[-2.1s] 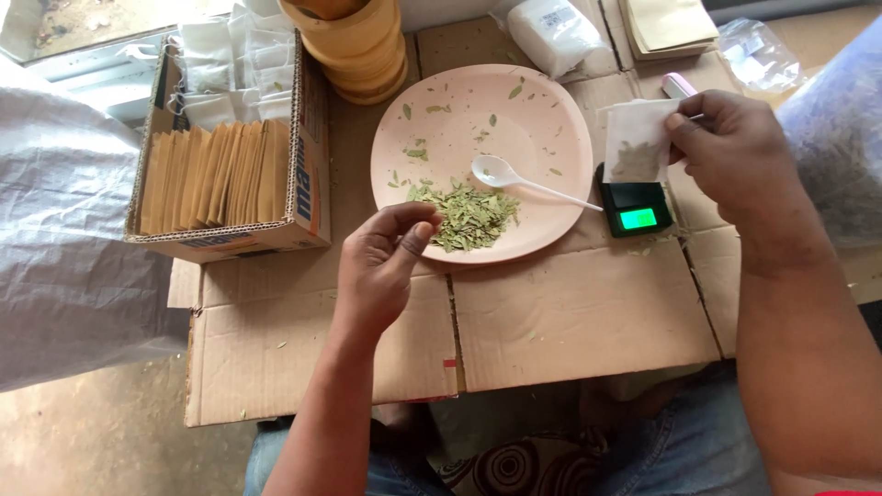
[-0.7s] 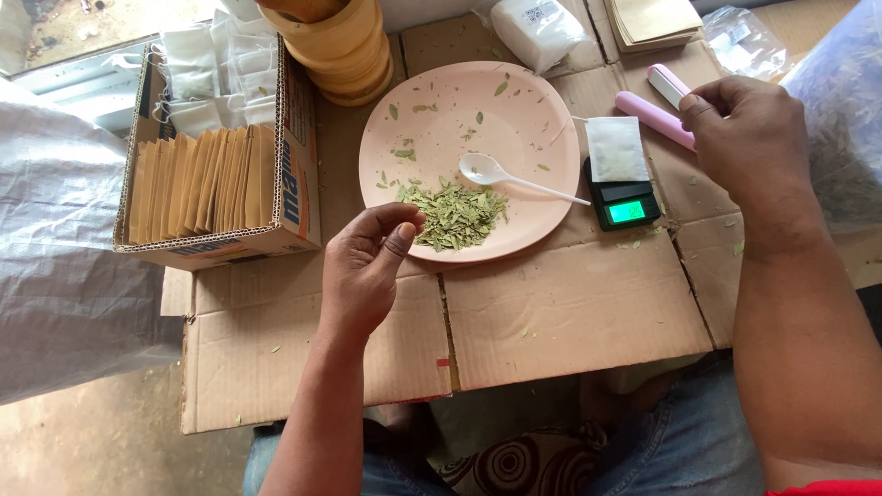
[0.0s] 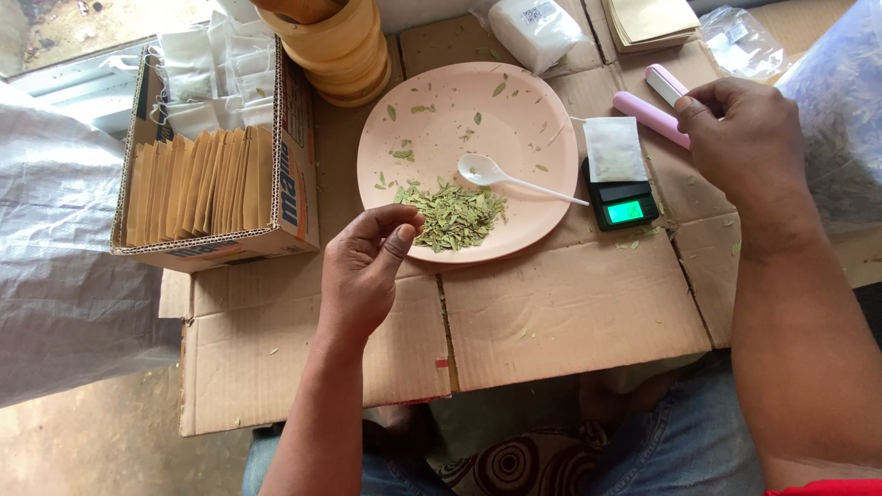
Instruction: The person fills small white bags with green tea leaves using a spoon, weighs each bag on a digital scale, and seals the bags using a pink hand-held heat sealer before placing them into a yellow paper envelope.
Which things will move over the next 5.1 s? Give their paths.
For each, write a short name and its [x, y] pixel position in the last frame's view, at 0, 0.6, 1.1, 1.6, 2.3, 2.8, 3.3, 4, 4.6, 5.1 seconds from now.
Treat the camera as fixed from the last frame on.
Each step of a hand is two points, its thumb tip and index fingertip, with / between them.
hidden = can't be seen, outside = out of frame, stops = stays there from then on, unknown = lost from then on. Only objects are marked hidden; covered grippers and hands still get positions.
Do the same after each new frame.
white tea bag: [615, 149] [615, 149] [615, 149] [615, 149] [617, 149] [613, 149] [623, 157] [620, 157] [636, 132] [631, 142]
right hand: [685, 105]/[682, 113] [685, 106]/[680, 114] [682, 107]/[677, 115] [635, 139]/[637, 128] [649, 120]/[654, 115] [633, 126]/[633, 118] [653, 146]/[658, 118] [653, 123]/[670, 114] [665, 110]/[665, 69] [662, 128]/[667, 117]

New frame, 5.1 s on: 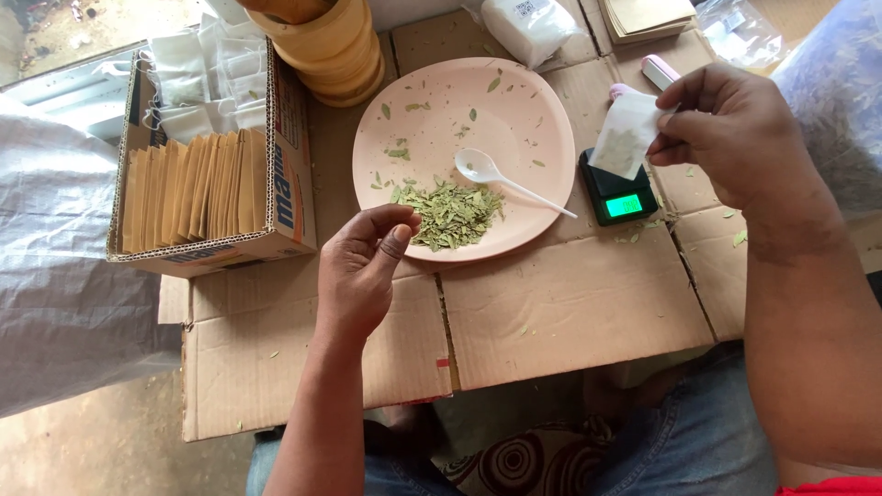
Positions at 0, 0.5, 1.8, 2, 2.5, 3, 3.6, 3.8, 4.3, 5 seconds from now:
white tea bag: [626, 135] [629, 149] [627, 154] [627, 154] [627, 154] [625, 154] [619, 157] [619, 157] [619, 158] [588, 150]
pink hand-held heat sealer: [659, 74] [659, 74] [673, 106] [677, 98] [658, 107] stops
left hand: [408, 227]/[415, 213] [410, 229]/[415, 215] [409, 229]/[414, 215] [410, 230]/[414, 215] [408, 228]/[416, 214] [409, 228]/[416, 214] [408, 230]/[414, 216] [410, 230]/[415, 216] [409, 228]/[415, 216] [434, 237]/[437, 216]
right hand: [657, 120]/[662, 109] [699, 142]/[675, 142] [687, 133]/[691, 115] [680, 122]/[693, 109] [671, 117]/[682, 114] [657, 139]/[662, 134] [654, 141]/[660, 128] [652, 140]/[656, 133] [649, 143]/[654, 130] [620, 150]/[616, 107]

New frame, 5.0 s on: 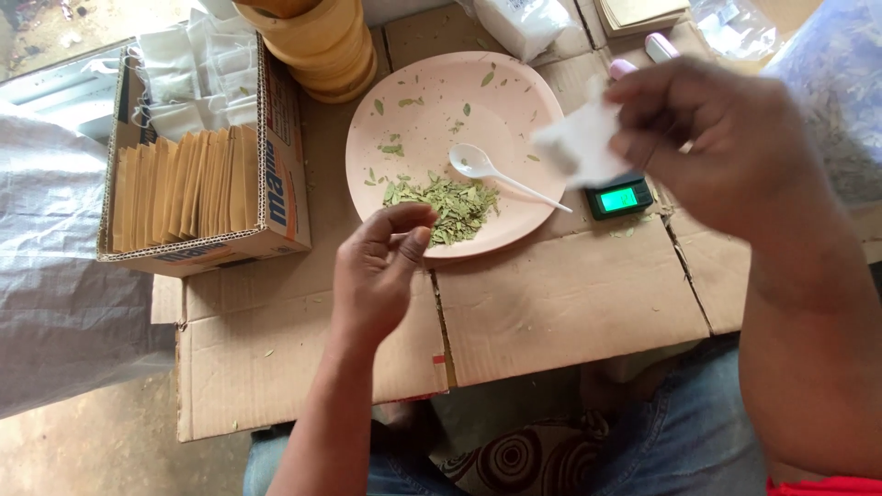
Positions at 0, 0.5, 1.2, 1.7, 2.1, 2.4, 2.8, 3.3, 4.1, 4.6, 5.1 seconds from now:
white tea bag: [583, 142] [478, 241] [389, 208] [377, 211] [380, 211] stops
white plastic spoon: [498, 175] [498, 175] [498, 175] [500, 157] [519, 173] [515, 176] [520, 165] [528, 154] [500, 168] [499, 168] [507, 154]
left hand: [429, 232]/[432, 211] [476, 246]/[462, 225] [370, 205]/[382, 199] [348, 208]/[361, 208] [351, 214]/[360, 207] [351, 214]/[360, 206] [352, 213]/[362, 206] [357, 213]/[365, 206] stops
right hand: [615, 142]/[611, 97] [489, 228]/[476, 205] [520, 184]/[518, 163] [539, 154]/[532, 154] [564, 154]/[539, 157] [551, 156]/[535, 162] [566, 147]/[548, 148] [569, 137]/[553, 142] [541, 153]/[526, 150] [542, 158]/[528, 151] [549, 150]/[536, 142]

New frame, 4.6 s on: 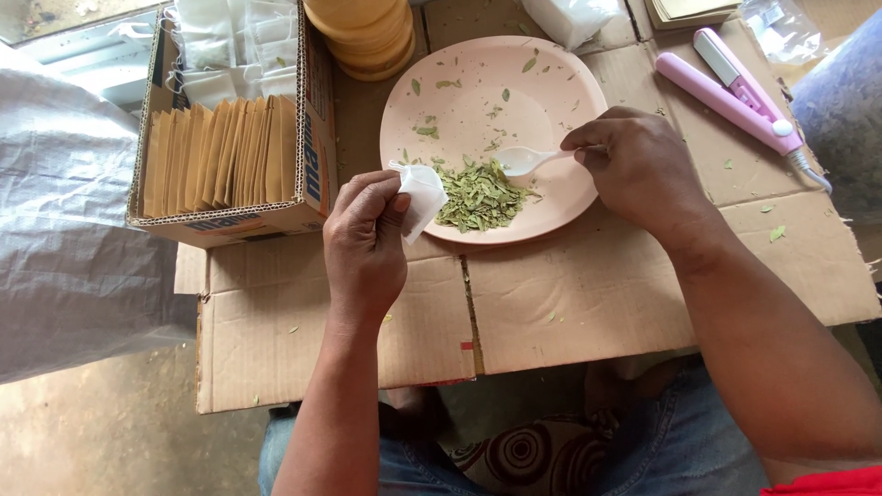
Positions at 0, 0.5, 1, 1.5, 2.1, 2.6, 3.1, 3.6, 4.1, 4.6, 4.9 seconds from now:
white tea bag: [419, 198] [420, 198] [419, 199] [422, 198] [422, 198] [426, 198] [440, 199] [454, 205] [441, 194] [437, 189] [447, 193]
white plastic spoon: [539, 157] [547, 144] [542, 143] [553, 128] [524, 146] [532, 136] [514, 151] [499, 159] [485, 143] [525, 145] [502, 148]
left hand: [397, 191]/[413, 188] [399, 191]/[414, 187] [399, 191]/[412, 188] [406, 194]/[414, 187] [403, 194]/[411, 186] [406, 195]/[414, 185] [424, 193]/[431, 187] [437, 198]/[443, 192] [422, 190]/[427, 176] [418, 183]/[429, 180] [430, 189]/[437, 182]
right hand: [582, 150]/[568, 142] [589, 142]/[576, 134] [589, 137]/[572, 130] [595, 121]/[575, 120] [561, 138]/[545, 136] [575, 133]/[557, 125] [564, 141]/[549, 132] [547, 151]/[530, 146] [545, 131]/[528, 126] [564, 151]/[555, 140] [533, 168]/[531, 148]

